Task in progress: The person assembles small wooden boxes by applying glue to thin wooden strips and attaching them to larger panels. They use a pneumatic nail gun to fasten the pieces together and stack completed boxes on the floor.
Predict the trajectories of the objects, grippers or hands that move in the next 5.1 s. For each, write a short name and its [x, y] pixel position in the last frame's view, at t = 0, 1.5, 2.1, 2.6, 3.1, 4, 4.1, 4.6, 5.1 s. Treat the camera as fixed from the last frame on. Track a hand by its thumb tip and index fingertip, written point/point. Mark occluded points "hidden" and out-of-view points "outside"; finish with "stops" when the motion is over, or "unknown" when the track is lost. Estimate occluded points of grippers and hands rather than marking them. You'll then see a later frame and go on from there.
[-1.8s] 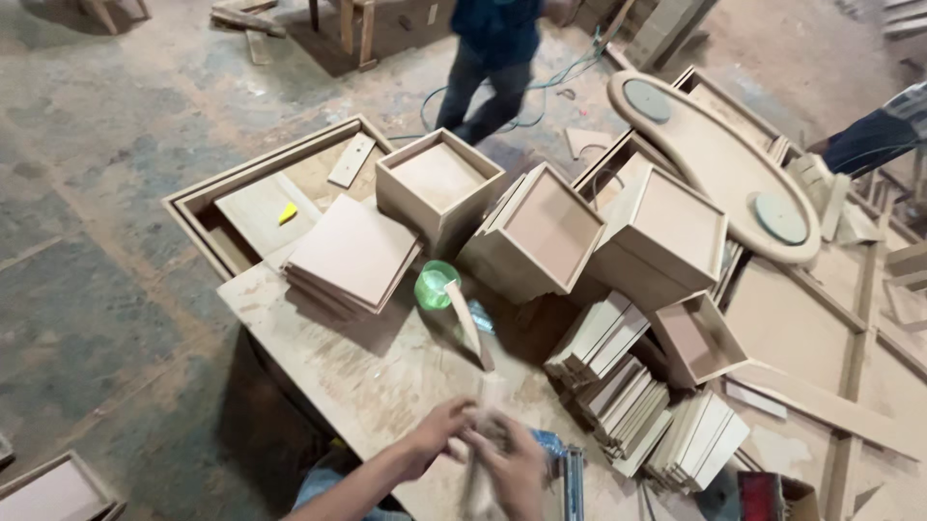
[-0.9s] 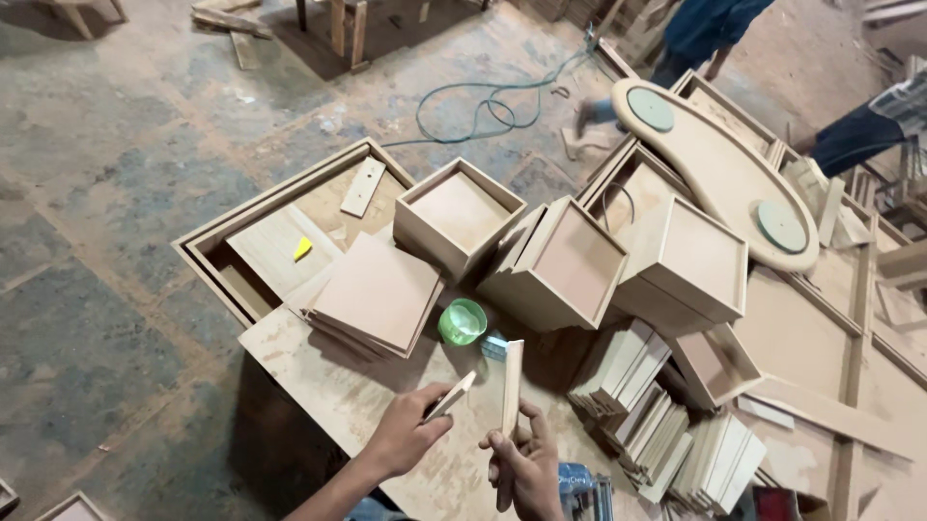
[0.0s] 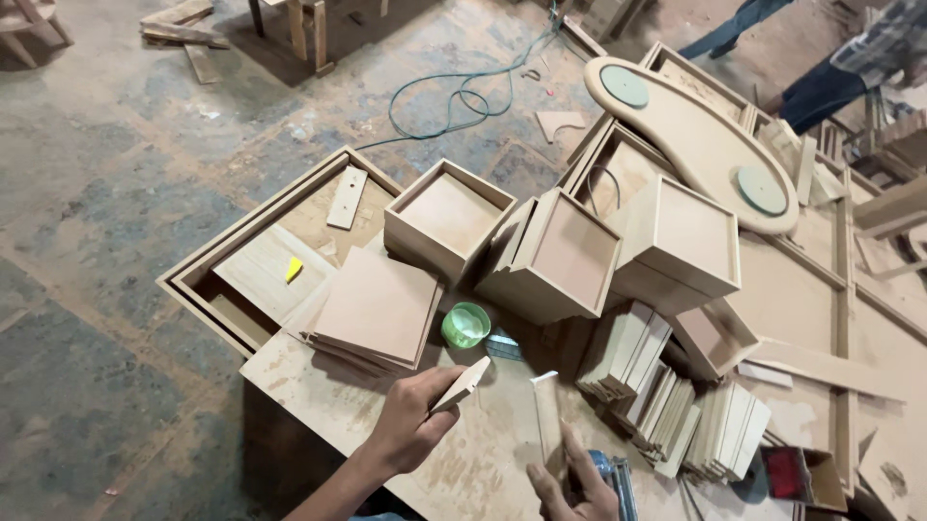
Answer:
wooden glue spreader stick: [550, 430] [528, 405] [528, 404] [571, 412] [533, 407] [572, 413] [579, 414] [565, 403] [564, 371]
pale grooved wooden strip: [461, 386] [493, 363] [493, 373] [446, 343] [478, 354] [467, 342] [469, 347] stops
left hand: [449, 408]/[469, 367] [478, 388]/[496, 332] [475, 392]/[503, 342] [419, 312]/[446, 320] [458, 329]/[469, 332] [444, 321]/[459, 313] [448, 322]/[460, 312] [444, 319]/[458, 313] [446, 325]/[463, 325]
right hand: [534, 465]/[562, 422] [548, 443]/[546, 409] [544, 451]/[541, 418] [568, 447]/[575, 396] [519, 447]/[540, 407] [577, 462]/[578, 423] [583, 461]/[581, 420] [574, 456]/[576, 414] [557, 422]/[570, 384]

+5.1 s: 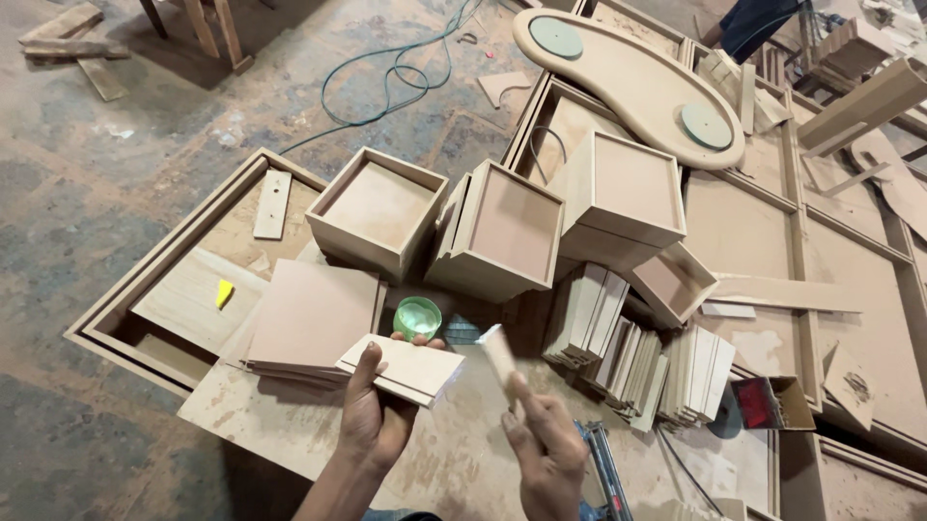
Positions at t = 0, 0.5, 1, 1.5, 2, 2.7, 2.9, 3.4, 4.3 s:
wooden glue spreader stick: [505, 370] [522, 398] [551, 429] [575, 473] [660, 425] [650, 448] [521, 452] [465, 326] [452, 363]
pale grooved wooden strip: [400, 368] [402, 367] [441, 410] [456, 437] stops
narrow grooved wooden strip: hidden hidden hidden hidden hidden [592, 385] [477, 396] [332, 458] [355, 419]
left hand: [375, 344]/[397, 338] [399, 356]/[396, 341] [430, 413]/[431, 408] [427, 442]/[427, 449] [432, 466]/[430, 491] [502, 443]/[505, 438] [489, 408]/[483, 392] [340, 480]/[322, 454] [356, 439]/[357, 418]
right hand: [507, 423]/[516, 382] [513, 434]/[522, 399] [538, 457]/[546, 442] [563, 497]/[569, 492] [638, 428]/[647, 428] [605, 447]/[608, 450] [487, 474]/[494, 465] [446, 329]/[441, 319] [451, 358]/[451, 367]

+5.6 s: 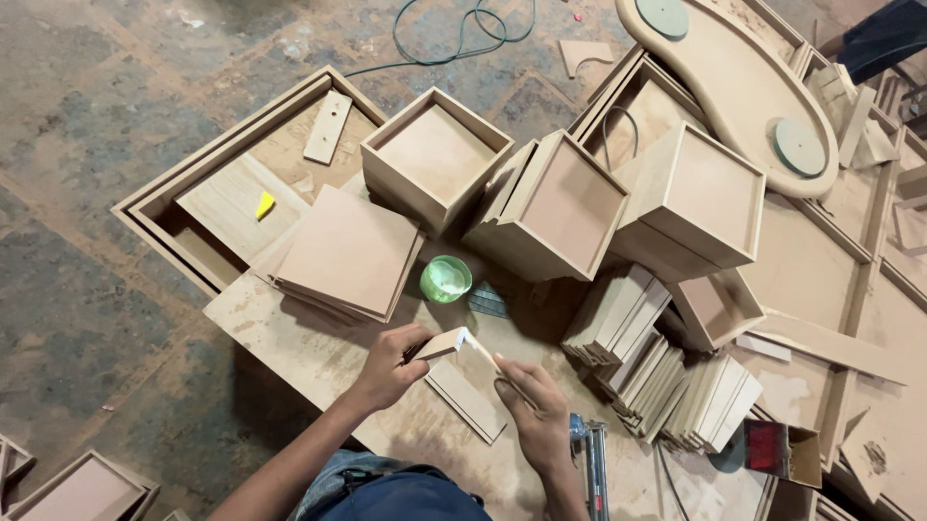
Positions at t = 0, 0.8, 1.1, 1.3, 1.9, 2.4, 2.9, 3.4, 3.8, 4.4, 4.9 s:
wooden glue spreader stick: [497, 366] [500, 376] [504, 376] [527, 367] [484, 374] [484, 321] [478, 311] stops
narrow grooved wooden strip: [439, 346] [428, 318] [434, 322] [431, 328] [393, 315] [388, 319] [420, 317] [429, 309] [479, 331] [482, 341] [477, 342]
left hand: [423, 364]/[435, 342] [395, 307]/[422, 294] [402, 314]/[426, 299] [397, 321]/[423, 304] [371, 315]/[389, 306] [369, 312]/[372, 310] [411, 294]/[407, 293] [424, 280]/[417, 275] [477, 344]/[463, 332] [471, 348]/[464, 339] [462, 344]/[455, 336]
right hand: [498, 388]/[496, 362] [490, 410]/[507, 374] [494, 405]/[513, 372] [507, 397]/[526, 367] [498, 358]/[488, 353] [487, 311]/[488, 300] [515, 375]/[527, 339] [489, 408]/[507, 358] [522, 419]/[577, 353] [498, 424]/[541, 352] [519, 416]/[538, 357]

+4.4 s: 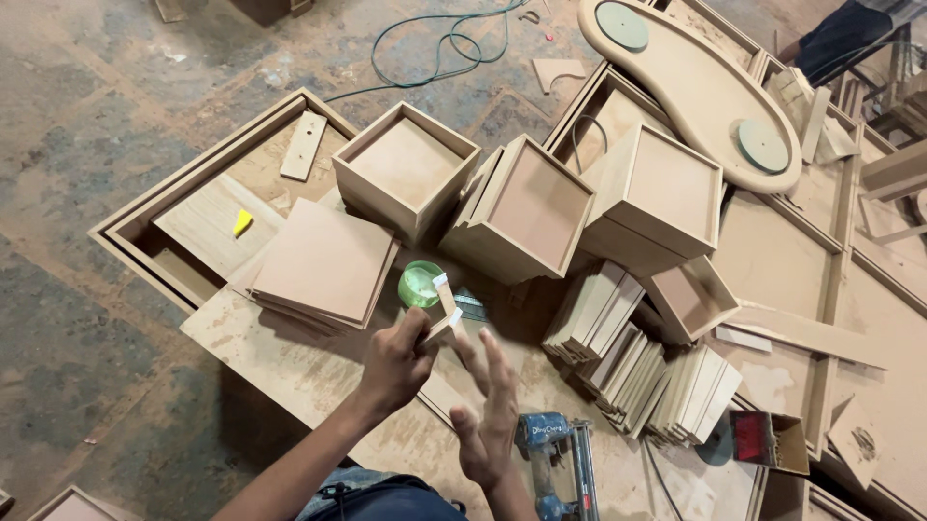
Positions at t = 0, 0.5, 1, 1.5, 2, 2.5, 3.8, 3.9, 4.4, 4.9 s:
narrow grooved wooden strip: [439, 329] [436, 331] [409, 317] [371, 344] [408, 338] [458, 365] [513, 343] stops
square MDF panel: [322, 259] [322, 259] [322, 259] [322, 259] [322, 259] [322, 259] [322, 259] [317, 243] [315, 235] [416, 333]
left hand: [431, 337]/[423, 328] [424, 336]/[416, 327] [400, 328]/[392, 319] [372, 350]/[356, 346] [406, 349]/[393, 336] [478, 372]/[487, 363] [270, 263]/[258, 255] [274, 260]/[264, 255] [258, 249]/[253, 247] [340, 307]/[341, 298]
right hand: [448, 401]/[491, 332] [470, 393]/[491, 338] [450, 368]/[465, 324] [415, 337]/[412, 316] [444, 386]/[439, 371] [558, 485]/[560, 477] [408, 365]/[411, 349] [363, 313]/[369, 298] [345, 284]/[361, 273] [424, 384]/[435, 377]

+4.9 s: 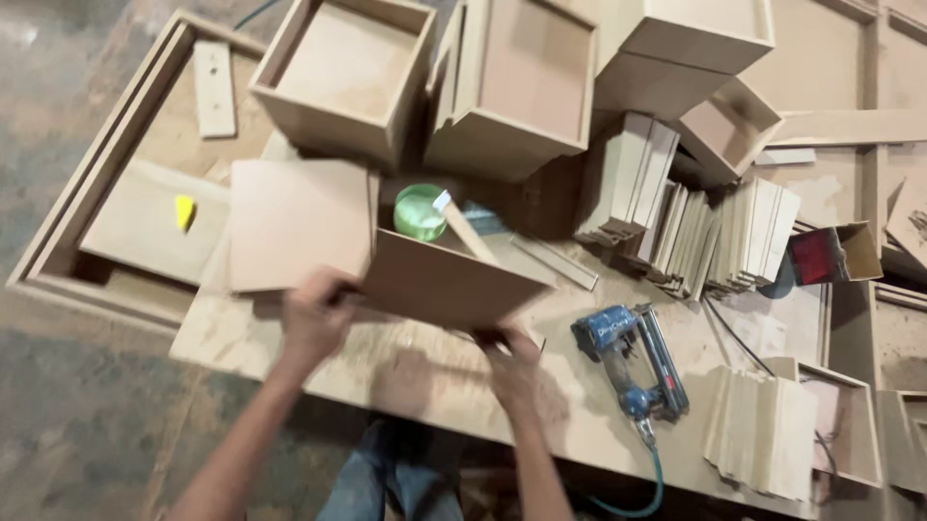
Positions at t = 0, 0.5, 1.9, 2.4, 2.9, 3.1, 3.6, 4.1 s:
pale grooved wooden strip: [507, 340] [505, 332] [506, 337] [502, 317] [500, 310] [498, 320] [533, 325] [533, 325]
narrow grooved wooden strip: [555, 262] [555, 262] [555, 262] [555, 262] [555, 262] [555, 262] [547, 252] [653, 275]
square MDF panel: [449, 284] [522, 316] [522, 316] [512, 329] [511, 324] [506, 336] [525, 338] [525, 338]
left hand: [354, 288]/[352, 279] [451, 311]/[459, 308] [450, 312]/[450, 306] [453, 311]/[452, 303] [442, 300]/[442, 309] [438, 308]/[438, 315] [412, 326]/[412, 317] [586, 283]/[584, 251]
right hand: [477, 331]/[485, 319] [553, 350]/[554, 341] [550, 359]/[549, 351] [546, 369]/[541, 353] [543, 354]/[542, 352] [568, 344]/[565, 326] [558, 268]/[561, 253] [637, 319]/[670, 277]

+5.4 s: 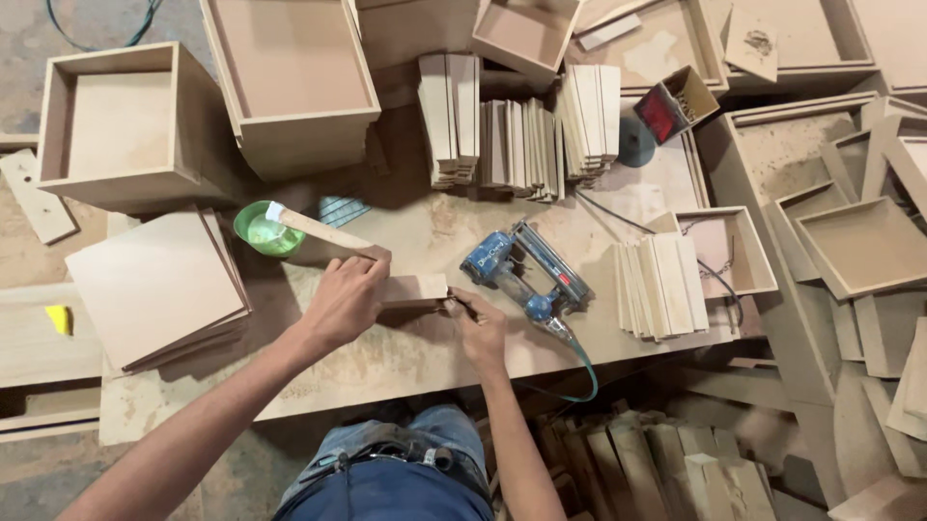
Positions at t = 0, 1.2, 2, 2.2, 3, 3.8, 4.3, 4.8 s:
left hand: [374, 302]/[381, 274] [387, 297]/[403, 271] [385, 294]/[402, 272] [387, 295]/[402, 273] [406, 291]/[411, 258] [403, 295]/[408, 262] [404, 293]/[408, 261] [402, 287]/[405, 259]

